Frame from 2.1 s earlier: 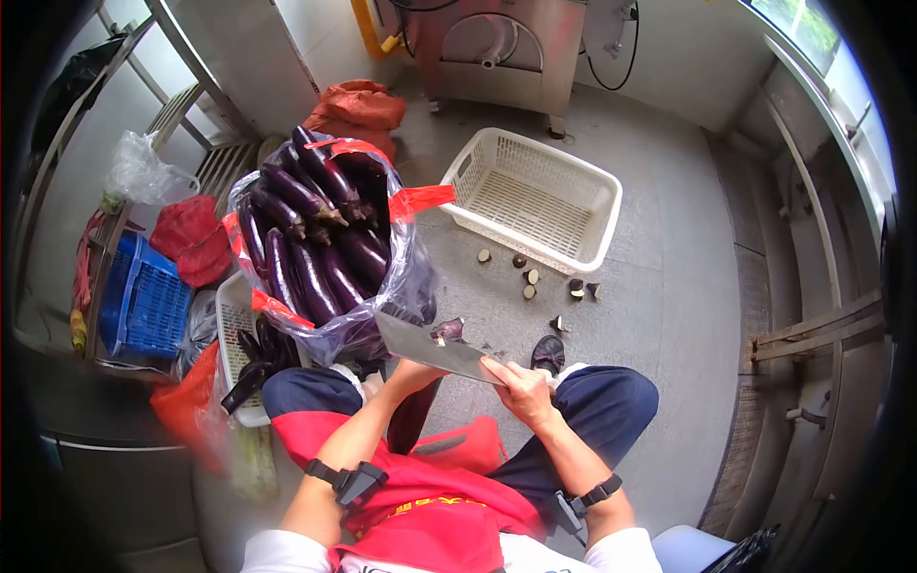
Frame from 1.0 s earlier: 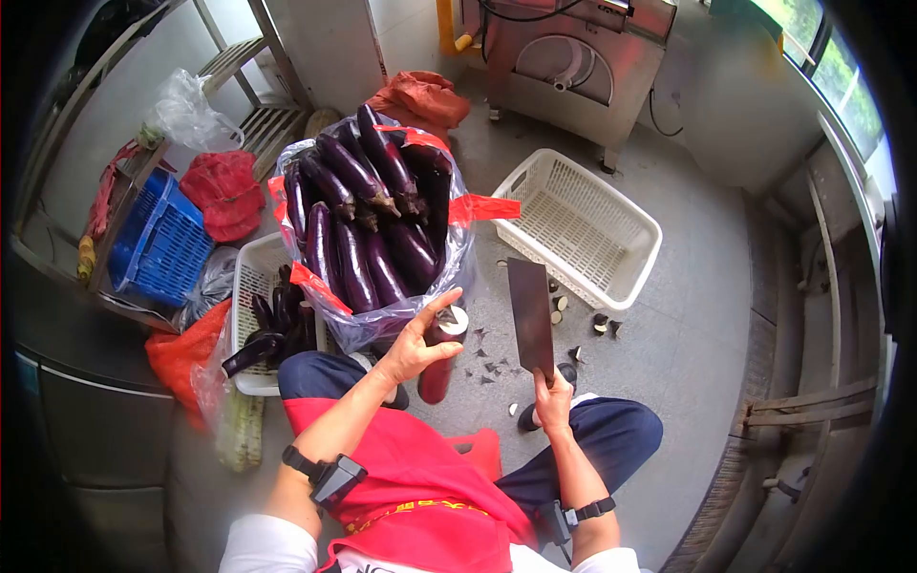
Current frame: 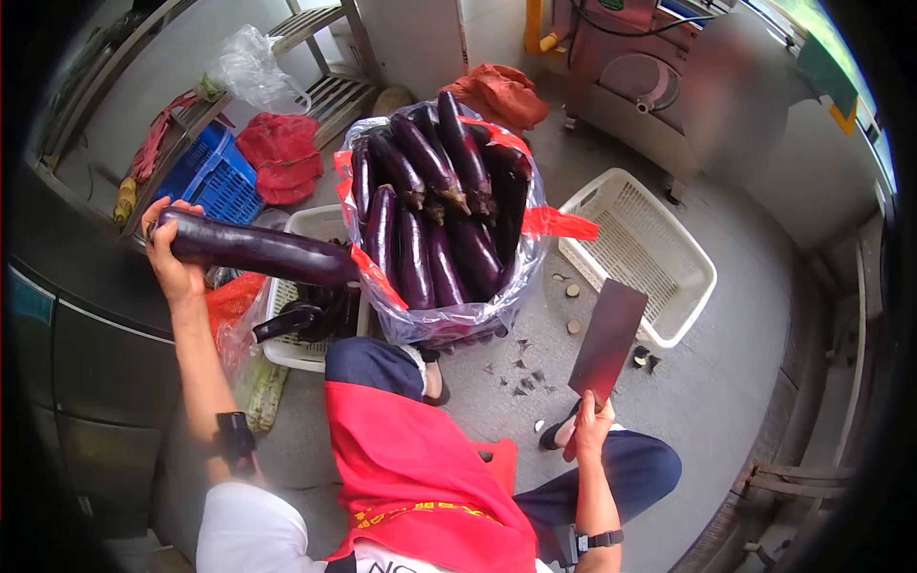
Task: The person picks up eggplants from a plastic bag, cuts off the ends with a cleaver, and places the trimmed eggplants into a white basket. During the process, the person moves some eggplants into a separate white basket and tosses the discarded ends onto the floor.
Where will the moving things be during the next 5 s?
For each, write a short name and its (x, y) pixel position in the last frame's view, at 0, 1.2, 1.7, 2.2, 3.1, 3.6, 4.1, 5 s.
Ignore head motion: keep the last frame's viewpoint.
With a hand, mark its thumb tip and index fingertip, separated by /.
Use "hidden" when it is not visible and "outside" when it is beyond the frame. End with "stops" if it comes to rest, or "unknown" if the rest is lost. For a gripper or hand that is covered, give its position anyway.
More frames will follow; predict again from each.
steel cleaver: (608, 340) (619, 334) (540, 375) (547, 365) (551, 359) (536, 370) (597, 348) (592, 330)
purple eggplant: (426, 159) (504, 266) (499, 412) (517, 404) (518, 406) (517, 374) (474, 331) hidden
left hand: (175, 224)/(169, 195) (510, 230)/(528, 222) (536, 399)/(537, 383) (540, 406)/(542, 390) (542, 397)/(543, 389) (528, 390)/(533, 368) (476, 308)/(483, 279) (475, 177)/(489, 165)
right hand: (588, 392)/(584, 395) (598, 390)/(594, 386) (576, 428)/(583, 405) (573, 420)/(580, 403) (575, 411)/(582, 395) (575, 421)/(579, 402) (589, 405)/(590, 400) (580, 380)/(578, 379)

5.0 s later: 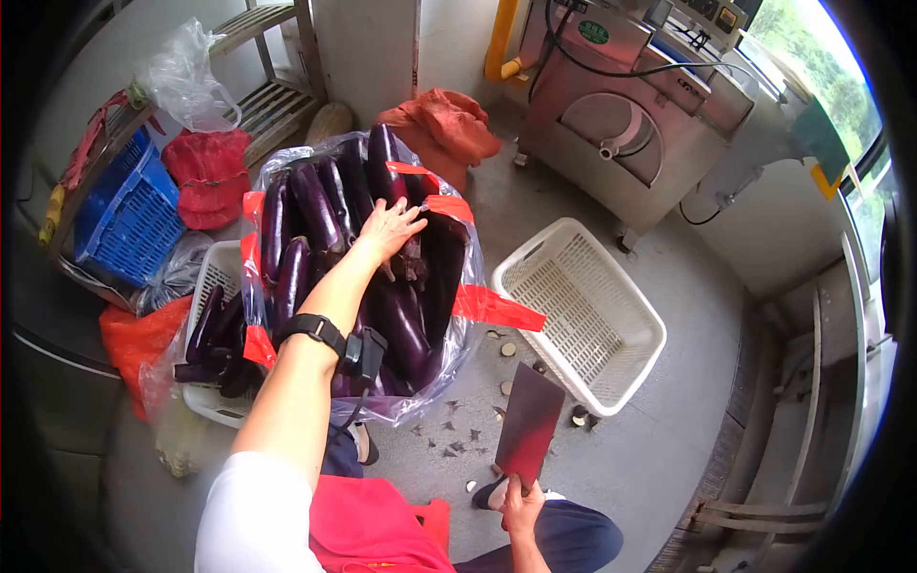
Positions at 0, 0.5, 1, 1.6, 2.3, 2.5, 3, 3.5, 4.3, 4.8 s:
steel cleaver: (529, 423) (544, 427) (511, 487) (505, 480) (541, 450) (527, 438) (529, 411) (581, 428) (475, 475) (498, 465)
purple eggplant: (387, 179) (343, 232) (432, 509) (454, 541) (132, 338) hidden hidden hidden hidden hidden
purple eggplant: (317, 208) (317, 208) (317, 208) (317, 208) (317, 208) (317, 208) (334, 221) (401, 471) (435, 500) (415, 493)
left hand: (403, 237)/(422, 223) (292, 187)/(331, 153) (466, 485)/(468, 456) (467, 530)/(471, 499) (144, 324)/(133, 293) (232, 291)/(230, 248) (316, 236)/(329, 205) (434, 499)/(433, 431) (457, 513)/(451, 487) (450, 494)/(433, 468)
right hand: (514, 476)/(511, 473) (524, 481)/(521, 478) (536, 530)/(543, 520) (526, 521)/(531, 508) (522, 503)/(516, 501) (515, 491)/(510, 492) (510, 465)/(506, 471) (545, 495)/(540, 496) (511, 521)/(512, 510) (498, 528)/(496, 521)

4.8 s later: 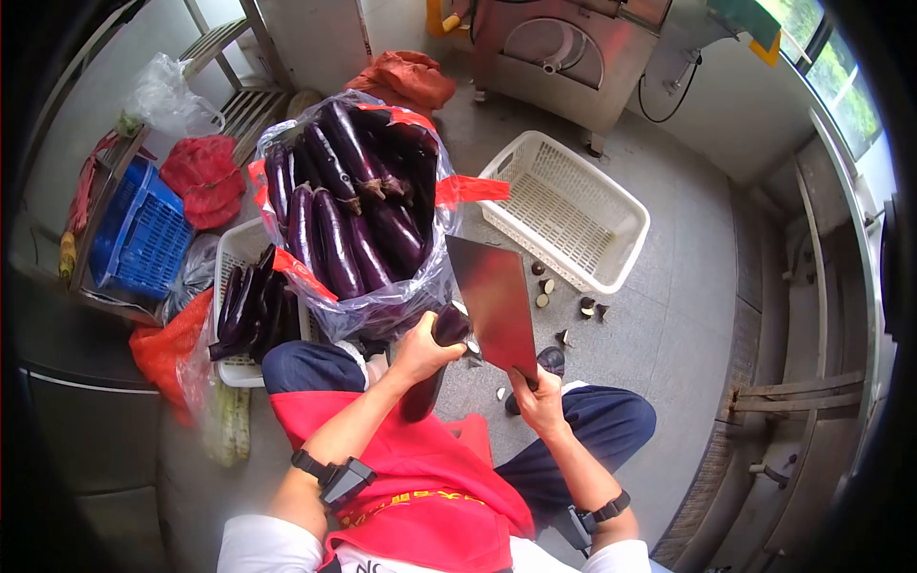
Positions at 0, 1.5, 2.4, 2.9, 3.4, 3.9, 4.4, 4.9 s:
steel cleaver: (494, 304) (515, 268) (488, 311) (473, 319) (544, 283) (539, 284) (517, 274) (550, 264)
purple eggplant: (302, 229) (300, 221) (445, 382) (447, 394) (284, 291) (251, 332) hidden hidden
purple eggplant: (337, 245) (337, 245) (337, 245) (337, 245) (337, 245) (337, 245) (337, 242) (345, 180)
left hand: (461, 348)/(442, 329) (314, 233)/(290, 203) (472, 337)/(471, 324) (476, 366)/(479, 343) (225, 241)/(267, 215) (214, 351)/(228, 349) (339, 222)/(313, 214) (342, 196)/(356, 178)
right hand: (512, 372)/(509, 366) (514, 325)/(513, 333) (546, 364)/(540, 340) (538, 365)/(533, 338) (550, 342)/(546, 346) (536, 338)/(538, 343) (514, 326)/(516, 333) (541, 323)/(539, 332)

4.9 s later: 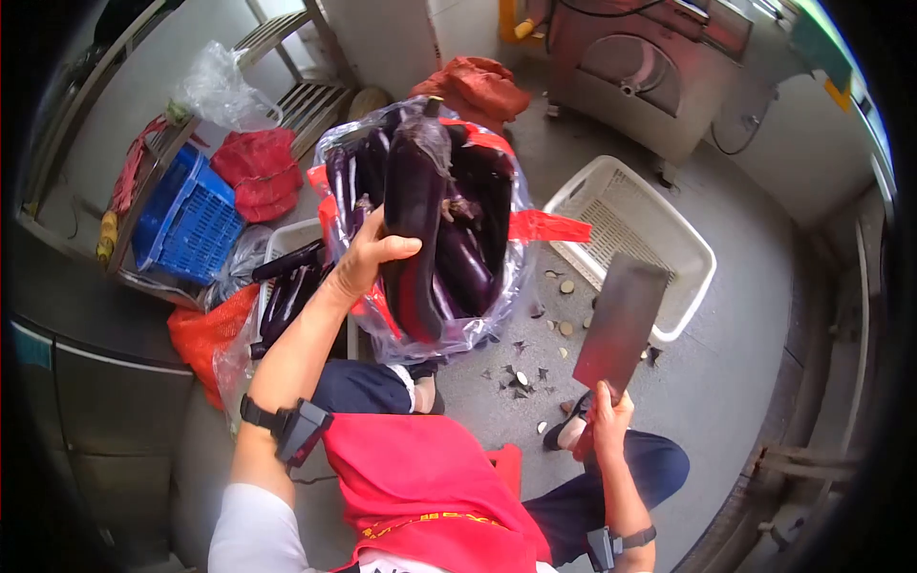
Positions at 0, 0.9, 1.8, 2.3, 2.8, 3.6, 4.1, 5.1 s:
steel cleaver: (620, 322) (530, 396) (638, 331) (596, 347) (566, 324) (604, 335) (646, 326) (576, 356)
purple eggplant: (414, 222) (498, 420) (461, 404) (267, 335) hidden hidden hidden hidden
purple eggplant: (392, 176) (392, 176) (392, 176) (392, 176) (392, 176) (366, 233) (494, 401) (494, 418)
left hand: (410, 245)/(426, 218) (515, 424)/(521, 399) (462, 415)/(484, 376) (219, 365)/(241, 351) (361, 226)/(370, 216) (375, 259)/(355, 216) (504, 396)/(505, 359) (504, 429)/(505, 385)
right hand: (602, 384)/(598, 392) (587, 448)/(592, 424) (617, 397)/(614, 399) (585, 408)/(583, 417) (560, 383)/(559, 391) (592, 399)/(587, 399) (627, 405)/(624, 402) (589, 420)/(590, 410)

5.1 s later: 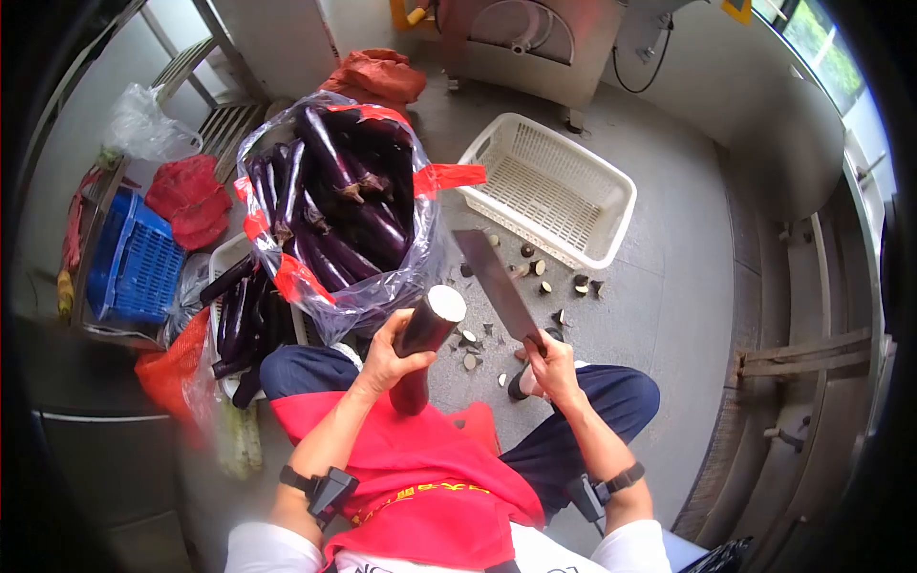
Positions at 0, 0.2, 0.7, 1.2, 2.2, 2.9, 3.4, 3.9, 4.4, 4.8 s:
steel cleaver: (496, 284) (524, 266) (527, 276) (500, 258) (535, 267) (511, 291) (452, 314) (489, 282) (502, 269) (501, 275)
purple eggplant: (421, 348) (350, 317) (244, 351) (227, 347) hidden hidden hidden hidden hidden hidden
purple eggplant: (291, 186) (291, 186) (291, 186) (288, 175) (342, 221) (428, 333) (422, 365) (417, 333) (316, 242) (181, 313)
left hand: (435, 358)/(426, 316) (336, 301)/(348, 285) (213, 366)/(228, 364) (293, 205)/(286, 187) (345, 237)/(346, 205) (454, 321)/(442, 302) (457, 342)/(451, 317) (444, 331)/(427, 305) (352, 262)/(308, 231) (198, 306)/(184, 312)
right hand: (527, 343)/(524, 333) (536, 328)/(532, 328) (528, 326)/(531, 331) (504, 312)/(507, 320) (533, 323)/(535, 329) (534, 346)/(534, 325) (510, 356)/(503, 332) (517, 341)/(515, 334) (512, 332)/(509, 333) (515, 330)/(511, 334)

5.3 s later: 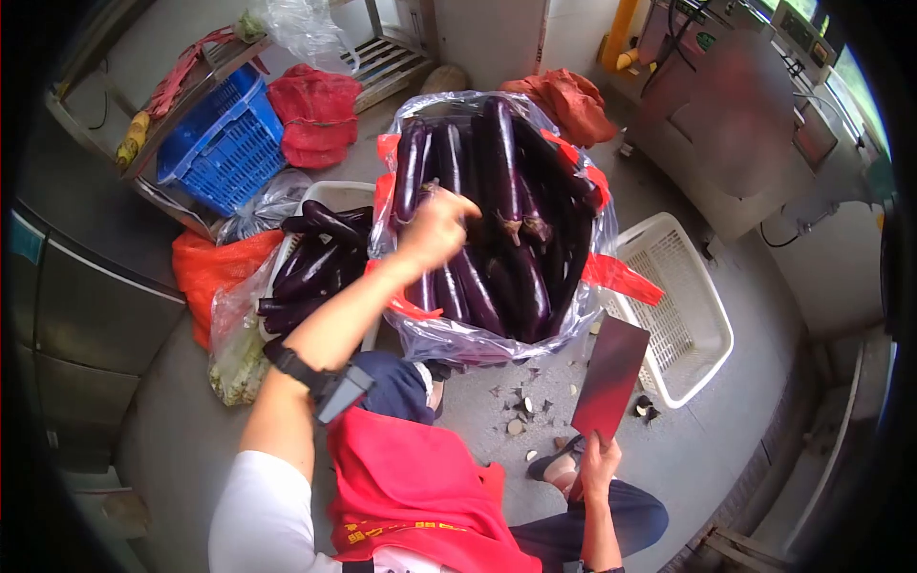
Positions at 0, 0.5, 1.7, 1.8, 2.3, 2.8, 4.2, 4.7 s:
steel cleaver: (610, 377) (631, 392) (585, 424) (590, 416) (622, 399) (634, 399) (622, 396) (667, 404)
purple eggplant: (526, 289) (515, 287) (531, 449) (530, 444) (515, 432) (512, 408) hidden hidden
purple eggplant: hidden hidden hidden hidden hidden hidden (495, 184) (538, 411)
left hand: (459, 228)/(473, 210) (521, 273)/(512, 261) (527, 464)/(546, 433) (524, 462)/(553, 426) (534, 438)/(536, 409) (514, 423)/(519, 388) (475, 234)/(466, 181) (557, 419)/(553, 388)
right hand: (595, 432)/(589, 433) (611, 444)/(606, 442) (599, 473)/(606, 462) (590, 471)/(597, 459) (601, 469)/(596, 465) (611, 460)/(606, 456) (597, 448)/(594, 448) (628, 466)/(628, 461)

